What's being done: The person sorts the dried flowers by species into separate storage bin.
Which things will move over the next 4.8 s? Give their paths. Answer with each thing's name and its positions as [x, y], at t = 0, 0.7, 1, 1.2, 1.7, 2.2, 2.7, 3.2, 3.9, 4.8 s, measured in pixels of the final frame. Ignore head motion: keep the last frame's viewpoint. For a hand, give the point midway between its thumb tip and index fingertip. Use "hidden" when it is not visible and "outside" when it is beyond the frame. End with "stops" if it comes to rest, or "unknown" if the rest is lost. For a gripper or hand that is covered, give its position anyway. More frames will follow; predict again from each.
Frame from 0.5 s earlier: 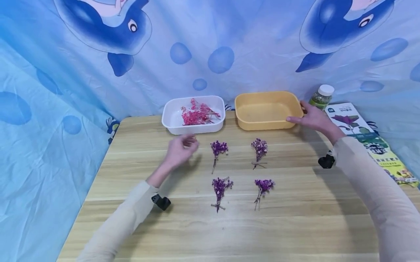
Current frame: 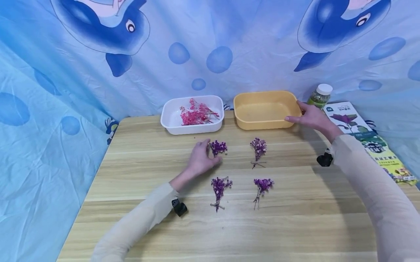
purple dried flower bunch: [218, 149] [220, 151] [220, 149] [221, 146] [229, 137] [240, 120] [253, 103] [260, 98] [269, 118] [269, 118]
left hand: [212, 149] [216, 148] [215, 147] [216, 145] [227, 138] [239, 123] [250, 106] [258, 100] [262, 107] [256, 139]

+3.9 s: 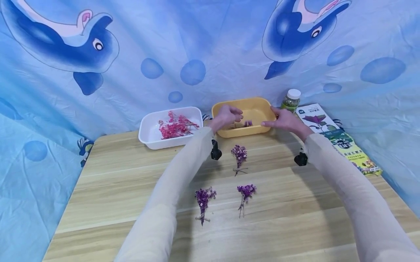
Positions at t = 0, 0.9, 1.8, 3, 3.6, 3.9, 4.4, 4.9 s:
purple dried flower bunch: [240, 156] [240, 156] [241, 156] [235, 140] [236, 118] [236, 112] [238, 113] [238, 120]
left hand: [238, 115] [235, 147] [241, 157] [229, 141] [231, 118] [231, 110] stops

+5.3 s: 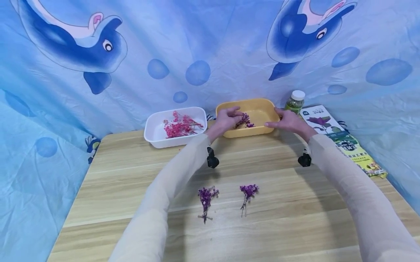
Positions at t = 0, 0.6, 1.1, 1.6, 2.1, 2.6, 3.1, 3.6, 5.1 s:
purple dried flower bunch: [206, 199] [206, 199] [206, 199] [206, 199] [208, 196] [206, 194] [206, 185] [210, 170] [250, 110]
left hand: [238, 112] [217, 136] [200, 173] [204, 196] [206, 197] [204, 195] [203, 187] [205, 171] [246, 109]

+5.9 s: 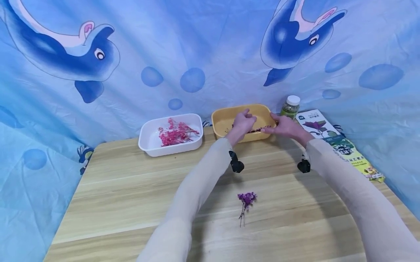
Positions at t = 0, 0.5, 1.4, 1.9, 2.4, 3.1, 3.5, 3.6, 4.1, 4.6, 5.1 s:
purple dried flower bunch: [246, 202] [246, 202] [246, 202] [248, 200] [248, 200] [242, 190] [238, 172] [238, 161] [238, 122] [246, 113] [252, 111]
left hand: [249, 112] [244, 133] [244, 200] [247, 200] [243, 201] [239, 191] [236, 172] [236, 162] [233, 123] [242, 114] [249, 112]

